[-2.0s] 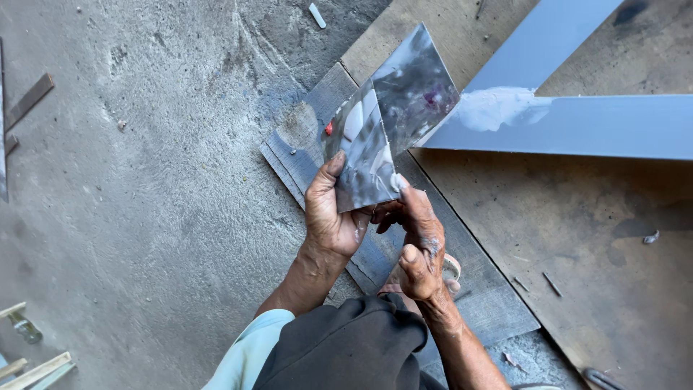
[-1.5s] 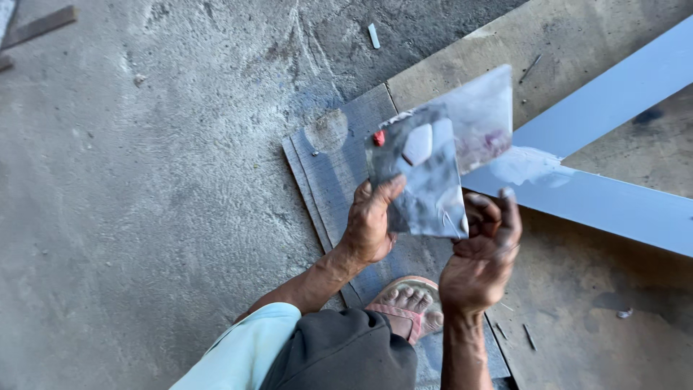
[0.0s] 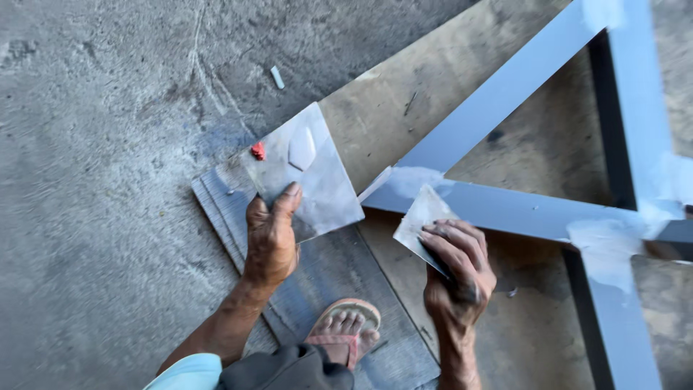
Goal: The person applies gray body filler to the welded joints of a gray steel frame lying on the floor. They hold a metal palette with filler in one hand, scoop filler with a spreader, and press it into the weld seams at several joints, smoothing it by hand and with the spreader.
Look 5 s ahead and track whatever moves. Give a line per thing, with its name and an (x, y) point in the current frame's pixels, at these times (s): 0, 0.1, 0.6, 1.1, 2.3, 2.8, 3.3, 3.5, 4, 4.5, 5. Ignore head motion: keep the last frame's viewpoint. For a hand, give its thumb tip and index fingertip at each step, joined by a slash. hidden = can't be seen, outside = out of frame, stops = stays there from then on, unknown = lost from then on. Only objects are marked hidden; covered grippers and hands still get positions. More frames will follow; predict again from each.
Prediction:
square metal palette with filler and a red hardener dab: (303, 173) (325, 182) (330, 197) (339, 201) (279, 175) (277, 177) (273, 182) stops
rectangular metal spreader with a purple stain: (431, 230) (420, 237) (405, 223) (429, 217) (379, 226) (368, 207) (373, 222) (373, 218) (377, 224) (365, 226) (359, 221)
left hand: (293, 192)/(298, 188) (305, 187)/(311, 182) (307, 195)/(323, 186) (323, 213)/(333, 214) (274, 209)/(273, 189) (273, 208)/(271, 190) (249, 202)/(252, 197) (250, 204)/(256, 198) (267, 215)/(266, 196) (256, 204)/(260, 195) (252, 201)/(257, 196)
right hand: (420, 241)/(420, 231) (406, 262)/(420, 256) (397, 253)/(372, 240) (417, 241)/(400, 230) (396, 220)/(401, 210) (381, 195)/(383, 184) (393, 214)/(392, 203) (390, 214)/(389, 202) (395, 220)/(395, 205) (383, 222)/(383, 209) (369, 218)/(372, 199)

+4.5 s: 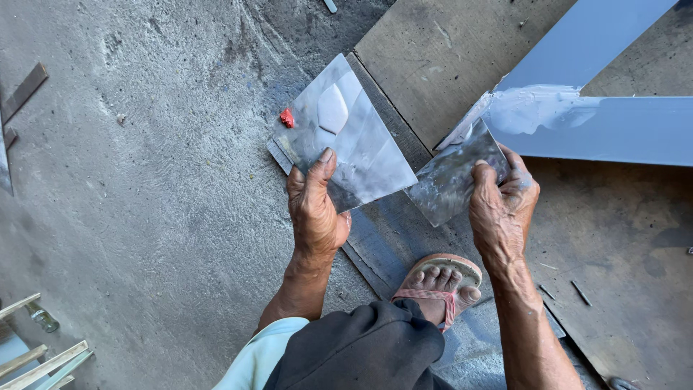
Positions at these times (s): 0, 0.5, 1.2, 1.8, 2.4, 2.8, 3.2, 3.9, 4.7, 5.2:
square metal palette with filler and a red hardener dab: (344, 135) (345, 135) (338, 134) (314, 135) (334, 135) (339, 135) (341, 135) (321, 140) (320, 140) (362, 139)
rectangular metal spreader with a purple stain: (459, 172) (449, 170) (460, 164) (422, 203) (487, 173) (459, 177) (435, 181) (445, 184) (412, 207) (427, 220)
left hand: (326, 164)/(330, 152) (322, 160)/(327, 153) (328, 168)/(328, 153) (296, 159)/(298, 145) (315, 158)/(316, 151) (319, 158)/(322, 147) (321, 159)/(323, 148) (302, 163)/(303, 135) (300, 163)/(314, 142) (342, 176)/(363, 153)
right hand: (484, 166)/(484, 146) (463, 166)/(467, 139) (484, 154)/(482, 136) (443, 198)/(440, 177) (523, 162)/(525, 142) (484, 168)/(489, 149) (447, 161)/(451, 145) (472, 177)/(473, 163) (430, 203)/(433, 182) (426, 280)/(415, 266)

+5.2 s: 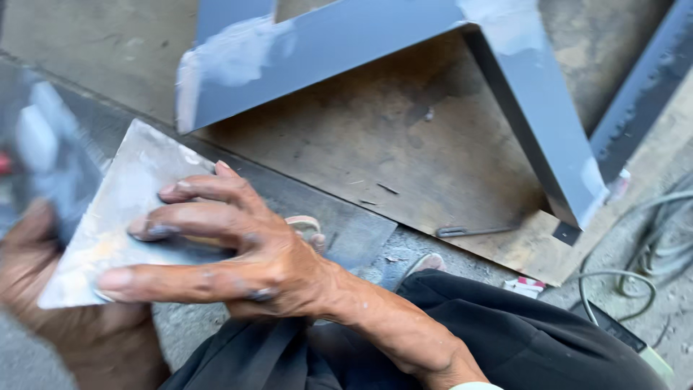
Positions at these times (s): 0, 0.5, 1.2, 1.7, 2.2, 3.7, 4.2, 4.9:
square metal palette with filler and a red hardener dab: (45, 157) (138, 165) (330, 181) (458, 161) (470, 173) (461, 134) (431, 148) (551, 216)
rectangular metal spreader with a purple stain: (139, 217) (270, 163) (515, 218) (523, 215) (533, 194) (477, 187) (483, 205) (537, 188)
left hand: (42, 216)/(72, 172) (51, 240)/(62, 199) (298, 232)/(319, 154) (444, 180)/(459, 175) (464, 188)/(460, 191) (437, 138)/(451, 119) (415, 146)/(424, 137) (549, 216)/(536, 213)
right hand: (194, 273)/(142, 275) (281, 187)/(219, 185) (528, 227)/(530, 210) (516, 224)/(522, 213) (504, 216)/(506, 208) (475, 211)/(468, 191) (506, 205)/(508, 183) (556, 194)/(564, 170)

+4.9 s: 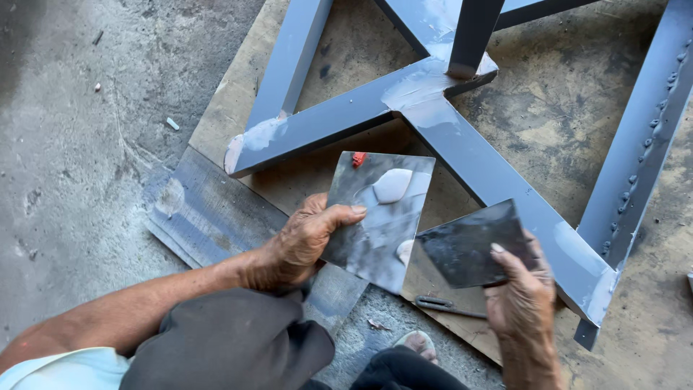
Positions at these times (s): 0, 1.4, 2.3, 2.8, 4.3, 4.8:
square metal palette with filler and a red hardener dab: (378, 219) (304, 76) (309, 128) (316, 136) stops
rectangular metal spreader with a purple stain: (479, 246) (332, 161) (500, 56) (525, 65) (494, 58) (552, 55)
left hand: (358, 209)/(370, 218) (293, 81)/(311, 86) (294, 128)/(307, 125) (299, 136)/(308, 136) stops
right hand: (498, 253)/(511, 230) (322, 192)/(310, 163) (498, 43)/(507, 21) (522, 57)/(522, 48) (508, 48)/(491, 52) (542, 41)/(543, 33)

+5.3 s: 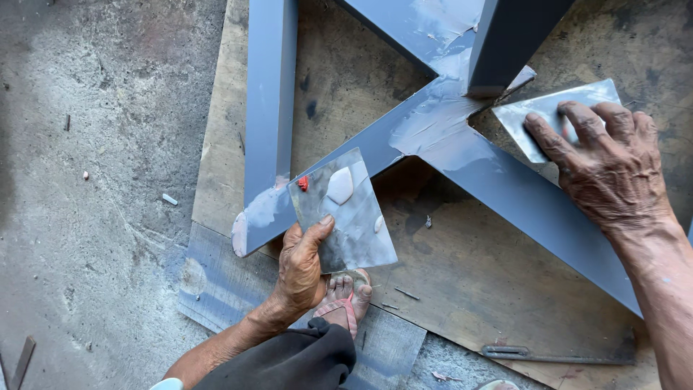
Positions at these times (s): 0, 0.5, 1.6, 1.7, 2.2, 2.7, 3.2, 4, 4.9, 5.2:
square metal palette with filler and a red hardener dab: (344, 213) (347, 212) (343, 211) (343, 212) (346, 213) (357, 210) (345, 213) (346, 210) (329, 185) (362, 201)
rectangular metal spreader with a purple stain: (559, 119) (556, 101) (574, 98) (565, 100) (650, 96) (577, 158) (552, 127) (597, 160) (499, 195) (462, 216)
left hand: (325, 221)/(335, 206) (328, 220)/(340, 208) (321, 220)/(331, 207) (322, 220)/(333, 207) (324, 220)/(338, 206) (333, 214)/(348, 203) (321, 215)/(332, 208) (323, 214)/(338, 199) (314, 202)/(332, 190) (352, 219)/(363, 214)
right hand: (573, 139)/(522, 111) (560, 122)/(511, 100) (583, 83)/(587, 76) (573, 84)/(580, 75) (665, 96)/(674, 77) (581, 168)/(602, 149) (561, 104)/(548, 114) (594, 159)/(601, 155) (516, 232)/(476, 205) (459, 258)/(422, 230)

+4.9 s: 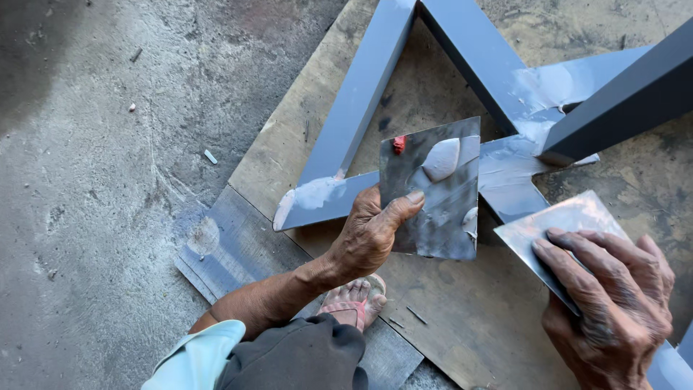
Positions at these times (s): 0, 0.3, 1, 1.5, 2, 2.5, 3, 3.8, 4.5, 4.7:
square metal palette with filler and a red hardener dab: (431, 191) (449, 214) (420, 101) (426, 105) (476, 237) (478, 270) (465, 272) (408, 237) (397, 227) (397, 228)
rectangular metal spreader with a purple stain: (565, 247) (535, 253) (652, 201) (662, 156) (646, 243) (522, 230) (505, 231) (450, 199) (438, 189) (438, 189)
left hand: (416, 200)/(427, 196) (437, 225)/(442, 226) (429, 78)/(424, 81) (437, 83)/(428, 81) (463, 224)/(475, 212) (464, 270)/(469, 274) (459, 273)/(462, 280) (400, 230)/(412, 231) (385, 223)/(398, 223) (384, 224)/(397, 223)
right hand: (567, 283)/(545, 249) (516, 290)/(499, 254) (660, 213)/(637, 193) (649, 180)/(631, 158) (666, 259)/(680, 239) (536, 247)/(590, 211) (524, 253)/(545, 220) (592, 178)/(586, 140) (563, 199)/(569, 154) (564, 202)/(567, 164)

